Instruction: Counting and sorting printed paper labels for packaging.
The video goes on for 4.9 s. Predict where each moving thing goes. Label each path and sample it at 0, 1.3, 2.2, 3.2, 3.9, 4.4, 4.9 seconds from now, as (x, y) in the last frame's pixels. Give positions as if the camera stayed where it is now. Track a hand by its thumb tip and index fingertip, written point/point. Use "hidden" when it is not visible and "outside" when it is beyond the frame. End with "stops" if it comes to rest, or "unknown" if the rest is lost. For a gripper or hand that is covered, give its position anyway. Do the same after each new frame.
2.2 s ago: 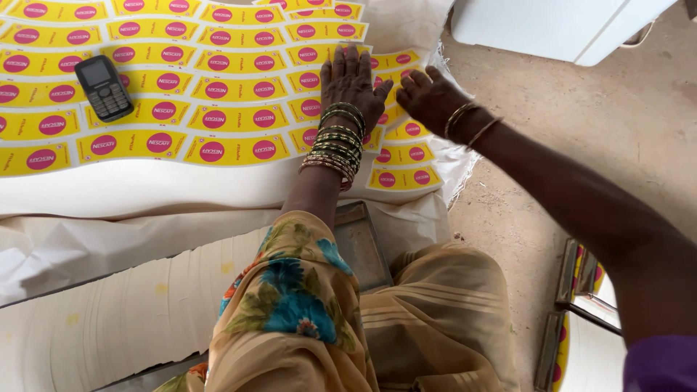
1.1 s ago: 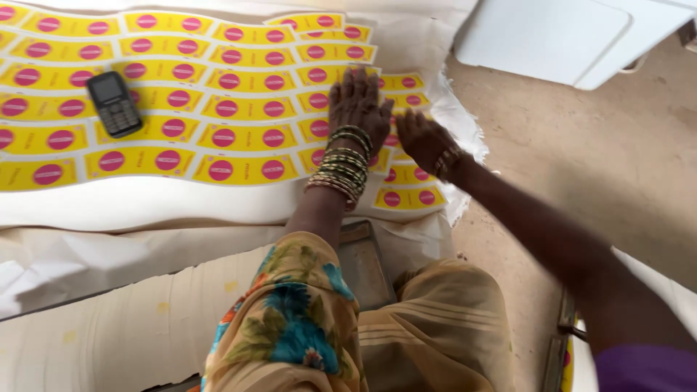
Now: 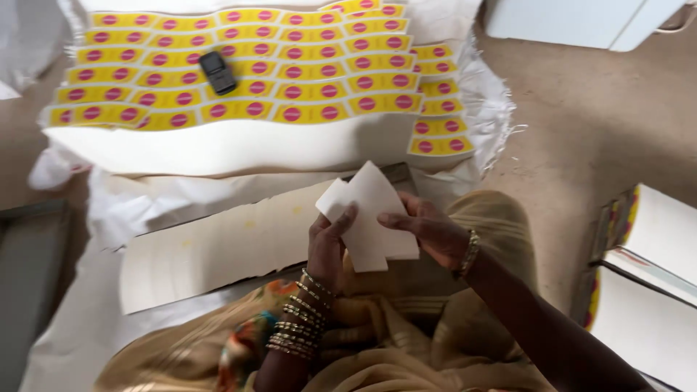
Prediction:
first bunch of yellow printed paper labels with white backs: (370, 216) (344, 223) (315, 218) (333, 230) (326, 212) (309, 223) (268, 213)
left hand: (353, 210)/(357, 199) (331, 228)/(329, 202) (316, 250)/(291, 196) (312, 212)/(312, 207) (288, 227)/(268, 209) (283, 205)/(281, 200) (252, 198)/(250, 188)
right hand: (381, 220)/(370, 209) (355, 207)/(346, 176) (326, 246)/(337, 189) (334, 216)/(336, 198) (365, 181)/(365, 163) (285, 208)/(281, 192) (281, 194)/(272, 177)

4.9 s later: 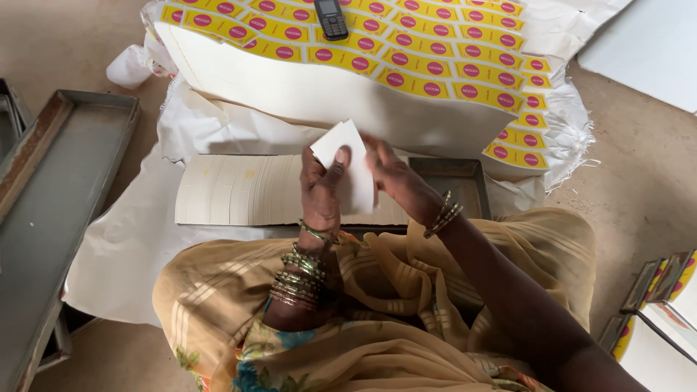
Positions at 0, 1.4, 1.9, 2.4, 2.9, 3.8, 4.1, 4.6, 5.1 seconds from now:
first bunch of yellow printed paper labels with white backs: (347, 169) (347, 185) (349, 173) (349, 183) (351, 185) (340, 182) (348, 176) (343, 184) (349, 180)
left hand: (342, 150)/(335, 141) (325, 221)/(324, 159) (329, 194)/(322, 172) (332, 197)/(323, 171) (321, 206)/(315, 180) (326, 201)/(313, 178) (351, 185)/(336, 157) (320, 206)/(312, 178) (340, 202)/(328, 173)
right hand: (370, 154)/(357, 137) (366, 204)/(354, 150) (361, 179)/(361, 124) (370, 192)/(361, 153) (391, 169)/(399, 132) (354, 195)/(350, 162) (350, 197)/(356, 176) (363, 198)/(354, 158) (362, 194)/(350, 148)

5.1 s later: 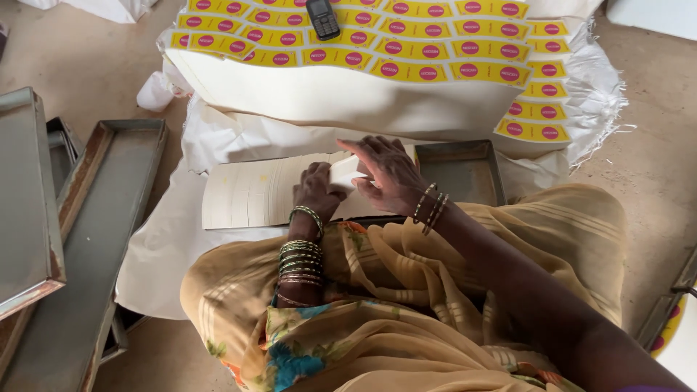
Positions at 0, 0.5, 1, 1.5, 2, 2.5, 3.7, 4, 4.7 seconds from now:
first bunch of yellow printed paper labels with white backs: (348, 172) (344, 187) (415, 146) (423, 169) (414, 171) (415, 175) (415, 180) (416, 180) hidden
left hand: (345, 194)/(330, 167) (338, 194)/(333, 181) (341, 171)/(322, 138) (335, 172)/(328, 161) (341, 188)/(332, 176) (327, 184)/(316, 174) (357, 169)/(341, 151) (361, 170)/(345, 147) (493, 47)/(478, 25)
right hand: (358, 184)/(341, 140) (354, 205)/(345, 157) (424, 169)/(438, 148) (411, 177)/(436, 169) (404, 187)/(428, 155) (403, 163)/(403, 137) (408, 166)/(422, 148) (407, 163)/(426, 141) (522, 83)/(532, 65)

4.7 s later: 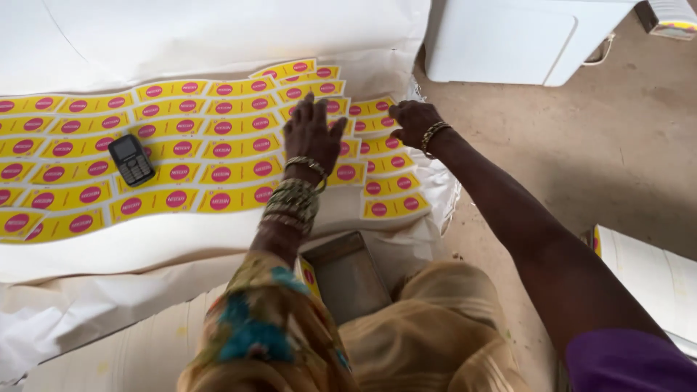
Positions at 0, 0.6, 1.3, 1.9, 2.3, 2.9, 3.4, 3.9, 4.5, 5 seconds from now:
second bunch of yellow printed paper labels with white backs: (372, 108) (372, 108) (377, 113) (374, 114) (376, 114) (381, 109) (498, 205) (252, 366) (172, 387) outside
left hand: (344, 120)/(324, 100) (356, 130)/(329, 108) (358, 131)/(330, 109) (355, 132)/(329, 110) (356, 134)/(329, 112) (356, 137)/(331, 112) (327, 119)/(317, 113) (249, 325)/(260, 305) (214, 345)/(216, 323) (194, 391)/(187, 344)
right hand: (391, 134)/(394, 116) (382, 141)/(361, 118) (384, 144)/(363, 111) (385, 135)/(357, 119) (370, 127)/(363, 112) (369, 121)/(370, 110) (496, 221)/(493, 203) (287, 323)/(300, 292) (227, 367)/(228, 321) (225, 354)/(227, 289)

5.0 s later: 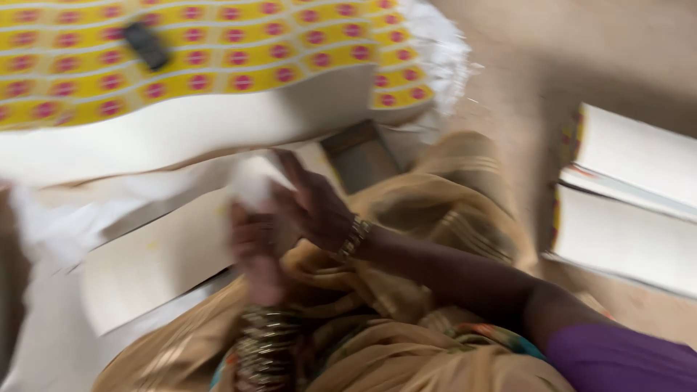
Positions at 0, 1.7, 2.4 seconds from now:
second bunch of yellow printed paper labels with white backs: (265, 196) (269, 211) (234, 208)
left hand: (256, 208)/(238, 189) (260, 212)/(258, 184) unknown
right hand: (273, 190)/(270, 141) (277, 203)/(264, 192) (253, 244)/(250, 218)

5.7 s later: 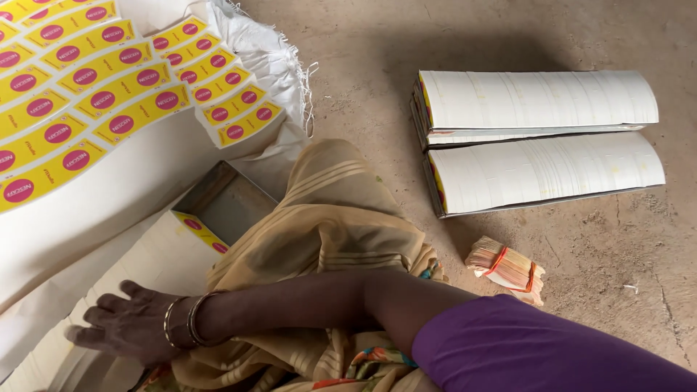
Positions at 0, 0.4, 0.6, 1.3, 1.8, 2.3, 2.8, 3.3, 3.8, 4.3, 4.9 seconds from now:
second bunch of yellow printed paper labels with white backs: (93, 368) (73, 373) (40, 377) (91, 345) (84, 330) (106, 335) (100, 326) (104, 330) (98, 324) (108, 328) (92, 330)
right hand: (118, 350)/(72, 336) (104, 357)/(29, 341) (62, 384)/outside (132, 333)/(68, 312) (126, 322)/(102, 301) (132, 319)/(74, 286) (143, 315)/(80, 287) (146, 309)/(105, 293) (111, 330)/(45, 303) (150, 314)/(86, 288) (129, 325)/(92, 299)

